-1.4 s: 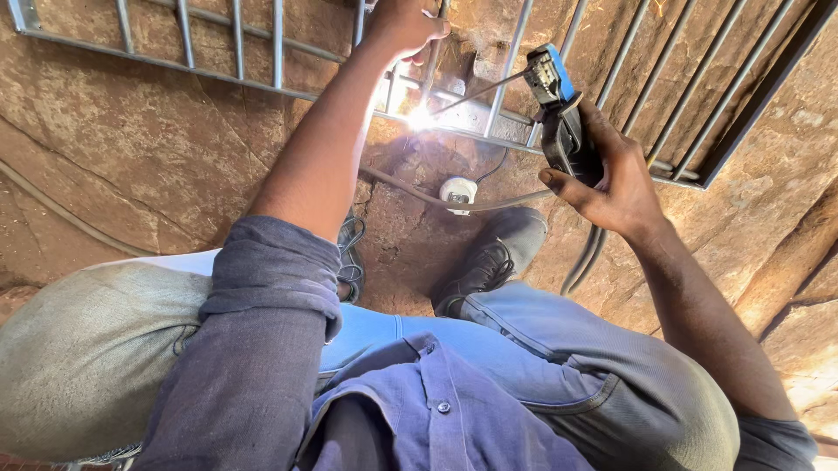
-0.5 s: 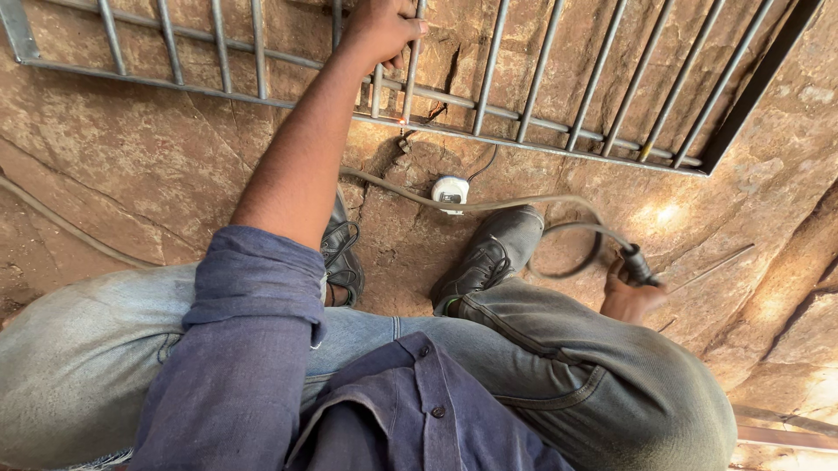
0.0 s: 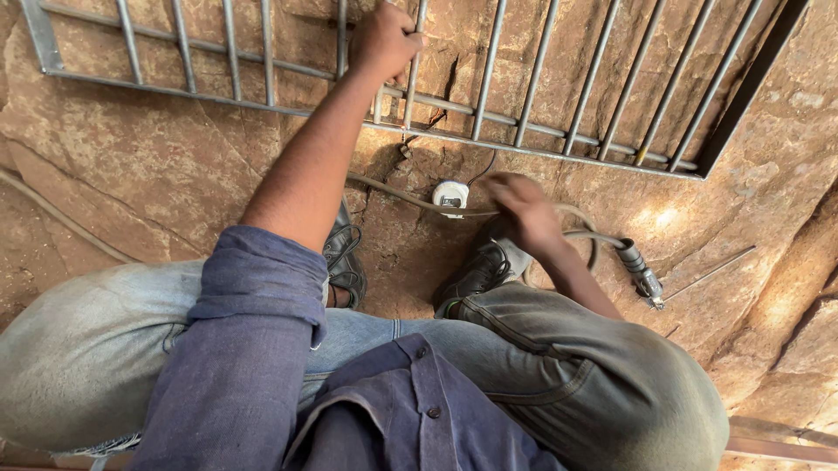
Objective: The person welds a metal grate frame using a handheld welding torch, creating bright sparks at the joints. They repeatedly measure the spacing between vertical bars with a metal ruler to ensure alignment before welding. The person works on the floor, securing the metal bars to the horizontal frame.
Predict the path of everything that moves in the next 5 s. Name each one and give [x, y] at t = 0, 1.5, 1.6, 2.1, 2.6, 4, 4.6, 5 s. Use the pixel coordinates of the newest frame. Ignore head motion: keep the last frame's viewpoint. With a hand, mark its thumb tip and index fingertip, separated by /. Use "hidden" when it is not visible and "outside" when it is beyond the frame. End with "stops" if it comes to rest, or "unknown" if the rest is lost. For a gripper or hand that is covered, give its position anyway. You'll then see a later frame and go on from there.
white and blue tape measure: [450, 198] [569, 132] [583, 143] [596, 189] [621, 187] [587, 133] [586, 134] [597, 165]
grey steel bar: [488, 69] [488, 69] [488, 69] [488, 0] [474, 43] [469, 61] [468, 61] [462, 71]
left hand: [425, 32]/[416, 41] outside outside [480, 41]/[464, 36] [482, 30]/[467, 42] [482, 28]/[474, 32] [483, 28]/[473, 37] [479, 34]/[464, 47]
right hand: [509, 201]/[484, 182] [559, 149]/[570, 118] [571, 148]/[576, 129] [584, 189]/[593, 173] [613, 186]/[620, 173] [591, 145]/[567, 136] [587, 145]/[562, 137] [594, 177]/[573, 161]

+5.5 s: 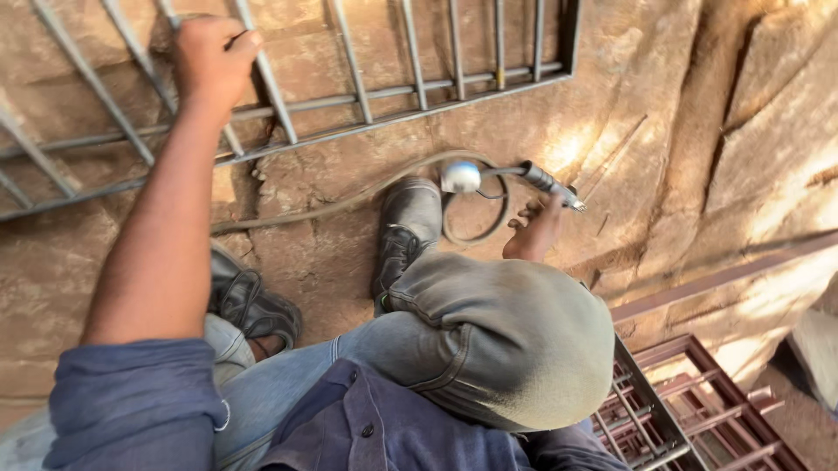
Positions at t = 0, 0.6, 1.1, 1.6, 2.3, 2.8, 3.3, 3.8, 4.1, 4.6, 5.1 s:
black and blue welding electrode holder: [551, 186] [591, 156] [409, 39] [365, 50] [348, 51] [346, 52] [348, 55] [435, 36] [627, 104] [605, 172] [598, 150]
grey steel bar: [266, 71] [278, 67] [290, 64] [292, 65] [294, 68] [295, 71] [293, 69] [289, 68] [285, 71] [281, 89] [266, 51]
left hand: [258, 34]/[252, 37] [273, 24]/[269, 43] [288, 21]/[279, 37] [285, 21]/[281, 39] [291, 20]/[283, 34] [289, 21]/[284, 38] [289, 20]/[281, 36] [287, 17]/[276, 26] [281, 20]/[274, 32] [275, 49]/[257, 43] [281, 75]/[272, 67]
right hand: [562, 187]/[544, 191] [623, 150]/[627, 127] [485, 87]/[500, 23] [446, 84]/[455, 9] [430, 96]/[439, 14] [425, 99]/[434, 16] [424, 102]/[429, 16] [478, 67]/[491, 11] [654, 81]/[660, 73] [643, 164]/[631, 170] [464, 233]/[452, 198]

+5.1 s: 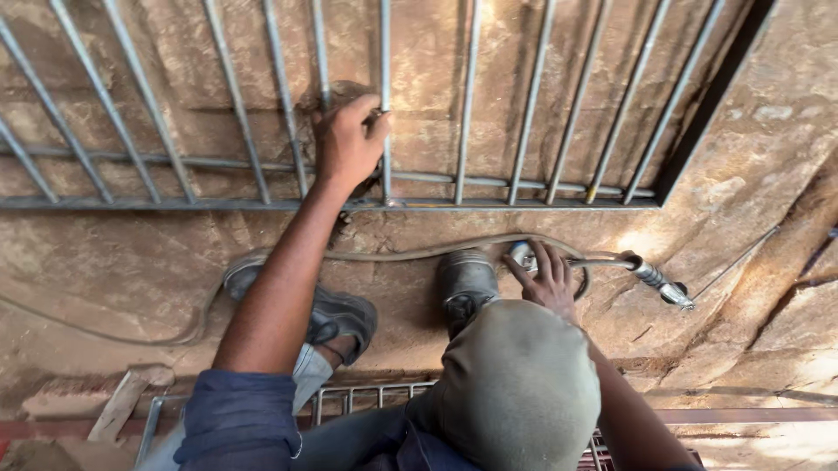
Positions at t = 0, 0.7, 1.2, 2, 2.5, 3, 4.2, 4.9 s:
white and blue tape measure: [525, 256] [551, 249] [551, 243] [573, 224] [656, 136] [688, 138] [638, 131] [642, 132]
grey steel bar: [386, 102] [390, 117] [396, 93] [432, 190] stops
grey steel bar: [467, 102] [467, 102] [467, 102] [467, 102] [467, 102] [464, 29] [452, 66] [434, 66]
left hand: [388, 116]/[383, 106] [356, 67]/[344, 57] [354, 65]/[335, 50] [498, 135]/[505, 124] outside [484, 136]/[473, 136] [454, 127]/[433, 127] [444, 128]/[416, 123]
right hand: [506, 293]/[506, 259] [507, 236]/[510, 212] [502, 229]/[507, 204] [522, 188]/[533, 172] [622, 116]/[617, 75] [659, 113]/[648, 102] [626, 105]/[599, 93] [623, 107]/[600, 92]

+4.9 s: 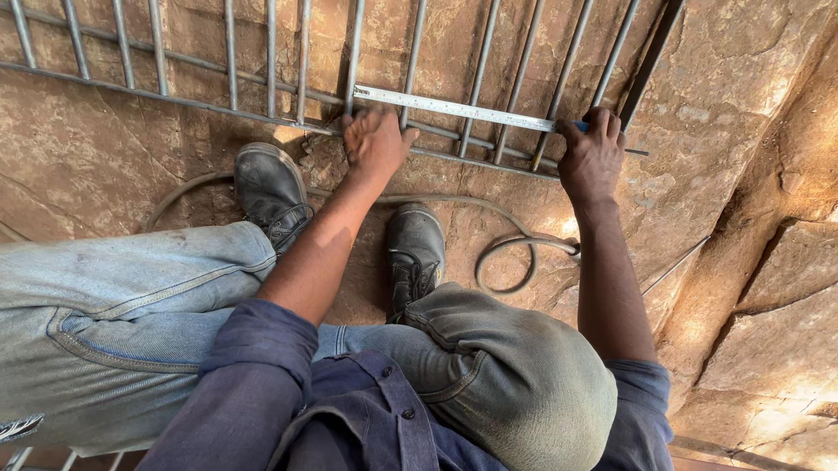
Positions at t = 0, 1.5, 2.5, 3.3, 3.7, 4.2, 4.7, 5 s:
white and blue tape measure: [577, 128] [573, 132] [573, 132] [564, 140] [677, 153] [687, 185] stops
grey steel bar: [412, 65] [444, 44] stops
rusty brownish steel bar: [519, 81] [539, 83] [520, 84] [575, 4] [581, 36] [620, 95] [645, 108] [643, 108]
left hand: [418, 130]/[395, 123] [500, 157]/[489, 156] [485, 149]/[479, 148] [479, 147]/[477, 147] [481, 143]/[480, 144] [476, 148]/[474, 149] stops
right hand: [575, 131]/[555, 116] [582, 137]/[551, 118] [576, 138]/[551, 114] [565, 146]/[545, 127] [669, 151]/[652, 139] [684, 184]/[661, 169] [686, 176]/[661, 164] [691, 180]/[668, 169]

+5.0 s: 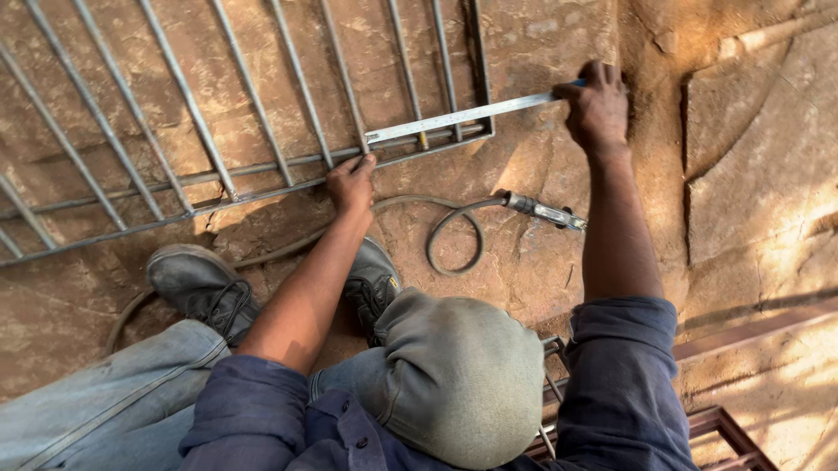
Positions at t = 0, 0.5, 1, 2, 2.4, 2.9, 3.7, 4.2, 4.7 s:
black and blue welding electrode holder: [542, 212] [542, 212] [542, 212] [542, 212] [542, 212] [542, 212] [542, 212] [542, 212] [580, 202]
white and blue tape measure: [577, 88] [461, 95] [440, 100] [434, 197] stops
rusty brownish steel bar: [346, 79] [352, 87] [359, 91] [362, 83] [347, 40] [356, 89] [344, 60] outside outside
left hand: [374, 152]/[371, 151] [378, 143]/[377, 144] [381, 147]/[377, 148] [385, 152]/[382, 150] [385, 148]/[387, 148] [368, 79]/[332, 61] [376, 76]/[355, 80] [359, 83]/[353, 88] [371, 76]/[353, 70]
right hand: [569, 83]/[545, 83] [469, 88]/[436, 86] [451, 102]/[415, 92] [360, 130]/[363, 98] [341, 114]/[349, 116] [346, 123]/[352, 124] [367, 133]/[384, 126] [564, 226]/[546, 227] [585, 201]/[595, 178]

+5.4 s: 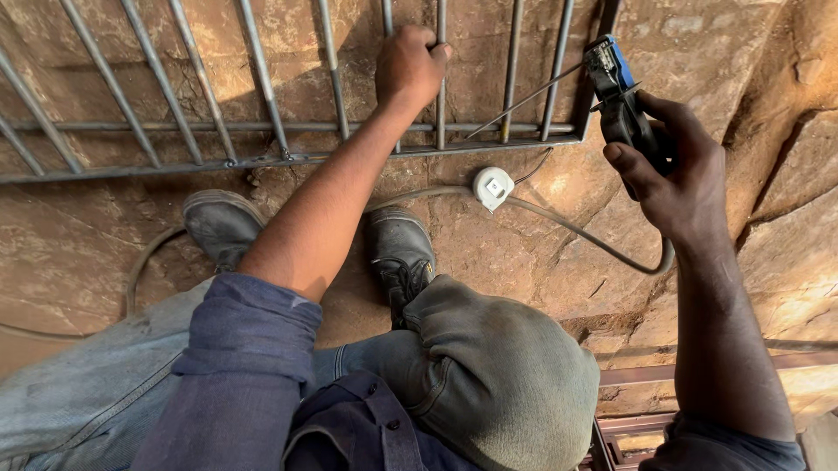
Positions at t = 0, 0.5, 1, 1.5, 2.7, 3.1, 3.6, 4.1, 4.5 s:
black and blue welding electrode holder: [625, 111] [606, 99] [600, 99] [587, 101] [586, 119] [696, 210] [580, 232] stops
white and blue tape measure: [492, 187] [492, 187] [492, 187] [492, 187] [492, 187] [492, 187] [492, 187] [488, 166] [496, 173]
rusty brownish steel bar: [441, 75] [440, 81] [442, 79] [441, 82] [441, 79] [439, 68] outside stops
left hand: [451, 44]/[439, 61] [448, 49]/[438, 65] [449, 47]/[435, 66] [447, 49]/[438, 61] [445, 46]/[434, 63] [446, 42]/[433, 58] [443, 31]/[425, 29] [424, 65]/[412, 61] [457, 171]/[494, 145]
right hand: [605, 146]/[642, 95] [592, 140]/[627, 88] [589, 144]/[620, 84] [575, 152]/[602, 90] [568, 162]/[606, 103] [713, 210]/[686, 198] [603, 240]/[612, 240] [477, 180]/[491, 135] [486, 170]/[501, 133]

